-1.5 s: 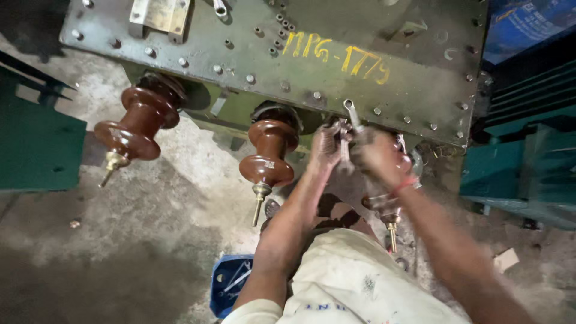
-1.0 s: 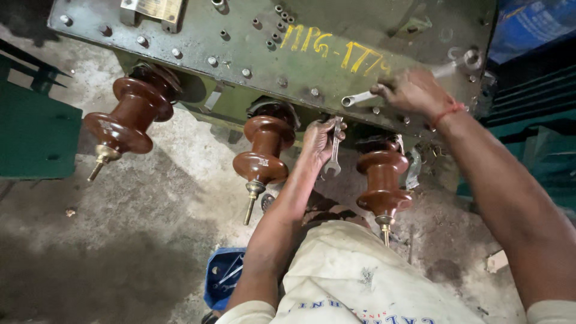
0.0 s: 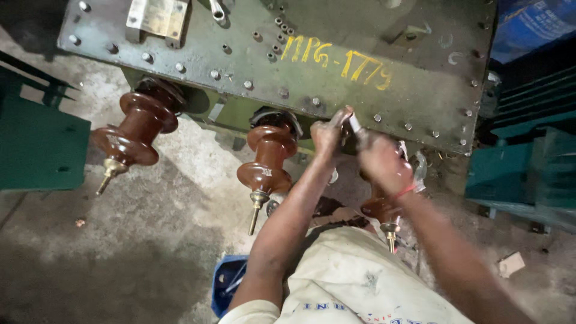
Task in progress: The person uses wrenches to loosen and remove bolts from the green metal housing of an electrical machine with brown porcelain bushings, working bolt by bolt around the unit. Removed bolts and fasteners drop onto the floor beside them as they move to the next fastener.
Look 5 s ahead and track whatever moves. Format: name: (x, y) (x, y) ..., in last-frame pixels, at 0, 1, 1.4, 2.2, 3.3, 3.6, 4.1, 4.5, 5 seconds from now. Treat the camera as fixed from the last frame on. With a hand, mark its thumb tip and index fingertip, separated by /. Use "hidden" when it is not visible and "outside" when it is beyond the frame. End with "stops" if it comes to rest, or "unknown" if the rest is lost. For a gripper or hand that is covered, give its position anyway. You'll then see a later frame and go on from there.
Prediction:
long steel ring wrench: (375, 157) (397, 78) (383, 134) (394, 130) (368, 148) (384, 95) (363, 145) (385, 98) (362, 148)
short open-end wrench: (336, 153) (330, 144) (328, 142) (322, 152) (322, 146) (318, 151) (320, 145) stops
left hand: (347, 108)/(341, 125) (345, 101)/(342, 117) (343, 96)/(339, 117) (329, 110)/(325, 126) (329, 98)/(326, 114) (325, 107)/(321, 125) (330, 97)/(325, 113) (327, 107)/(324, 125) (328, 94)/(325, 108)
right hand: (360, 133)/(364, 137) (377, 90)/(390, 85) (386, 149)/(395, 148) (396, 144)/(414, 140) (389, 158)/(395, 158) (399, 108)/(411, 97) (379, 157)/(395, 162) (396, 106)/(413, 96) (372, 169)/(382, 165)

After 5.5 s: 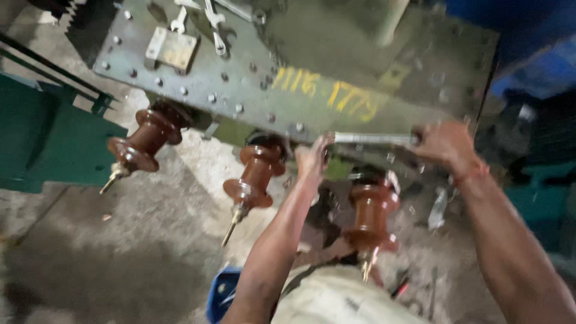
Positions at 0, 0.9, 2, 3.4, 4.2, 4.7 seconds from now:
long steel ring wrench: (385, 140) (363, 174) (432, 128) (412, 137) (413, 128) (396, 148)
short open-end wrench: (318, 176) (316, 183) (352, 187) (361, 165) (356, 168) (354, 170)
left hand: (329, 134)/(325, 150) (324, 167)/(326, 161) (366, 146)/(362, 154) (367, 125)/(366, 136) (359, 125)/(364, 134) (360, 125)/(361, 133)
right hand: (392, 147)/(410, 135) (359, 161)/(360, 165) (394, 139)/(398, 135) (387, 131)/(396, 136) (394, 126)/(406, 124) (391, 142)/(400, 142)

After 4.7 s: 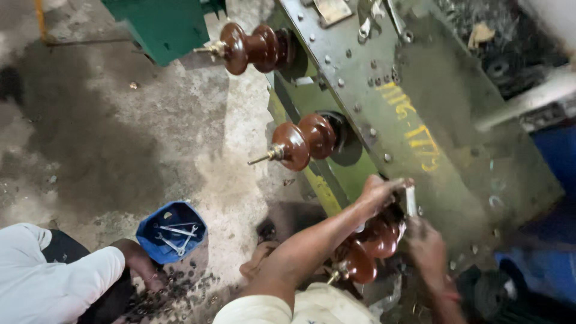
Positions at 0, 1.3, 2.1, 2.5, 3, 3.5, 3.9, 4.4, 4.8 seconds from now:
long steel ring wrench: (413, 225) (458, 192) (430, 223) (455, 183) (450, 216) (445, 198) (428, 242) (439, 207) (417, 241)
short open-end wrench: (372, 212) (369, 208) (370, 208) (369, 208) (366, 210) (363, 211) (361, 212) (361, 209) (360, 214)
left hand: (407, 182)/(401, 190) (406, 178)/(394, 183) (404, 181)/(396, 188) (404, 178)/(395, 187) (399, 179)/(394, 187) (391, 175)/(382, 188) stops
right hand: (416, 216)/(418, 224) (441, 192)/(452, 191) (423, 210)/(429, 223) (441, 191)/(451, 185) (430, 215)/(441, 211) (461, 216)/(473, 211) (429, 257)/(445, 262) (448, 225)/(466, 224) (428, 259)/(439, 261)

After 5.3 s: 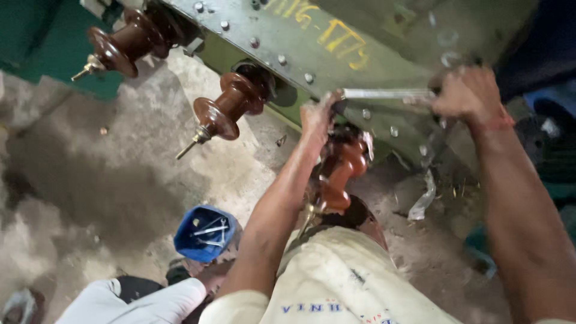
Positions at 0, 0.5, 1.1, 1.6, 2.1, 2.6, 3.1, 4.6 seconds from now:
long steel ring wrench: (401, 94) (396, 133) (400, 92) (361, 143) (436, 137) (371, 173) (447, 112) (442, 106)
short open-end wrench: (324, 140) (325, 139) (323, 137) (321, 135) (325, 148) (340, 147) stops
left hand: (337, 90)/(333, 105) (335, 91)/(333, 106) (338, 83)/(333, 97) (328, 100)/(326, 103) (344, 131)/(346, 128) (356, 126)/(364, 129) stops
right hand: (411, 109)/(436, 92) (407, 151)/(431, 151) (410, 103)/(445, 95) (363, 165)/(371, 167) (414, 135)/(427, 131) (376, 162)/(374, 158) (411, 118)/(419, 119) (414, 117)/(419, 115)

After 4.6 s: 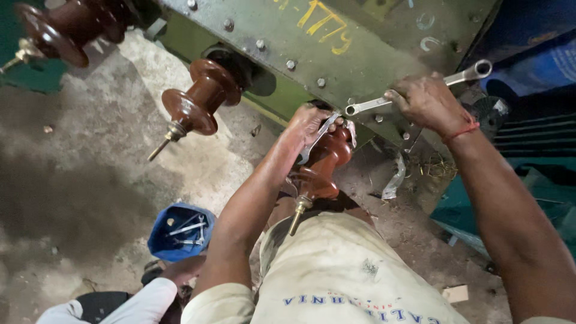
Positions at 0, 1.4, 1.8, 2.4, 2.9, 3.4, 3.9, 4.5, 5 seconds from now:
long steel ring wrench: (417, 90) (350, 157) (419, 67) (426, 106) (351, 157) (419, 88) (429, 102) (421, 96) (420, 126)
right hand: (391, 102)/(394, 100) (363, 138)/(359, 149) (400, 80)/(404, 77) (403, 112)/(404, 104) (356, 143)/(350, 151) (393, 97)/(391, 87) (407, 108)/(412, 105) (391, 102)/(397, 110) (402, 118)/(408, 121)

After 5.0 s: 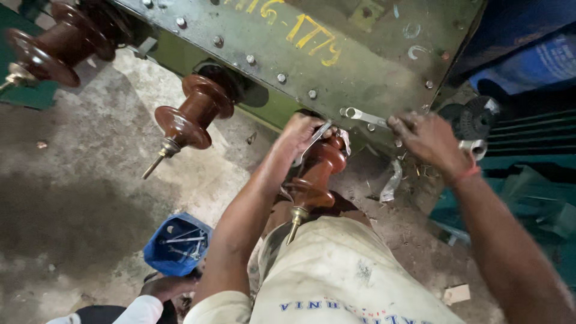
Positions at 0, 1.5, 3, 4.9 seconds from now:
long steel ring wrench: (410, 131) hidden (397, 76) hidden
short open-end wrench: (311, 141) (303, 113) (301, 134) (308, 119)
left hand: (326, 120)/(331, 120) (333, 80)/(327, 99) (336, 96)/(319, 115) (343, 83)/(334, 98)

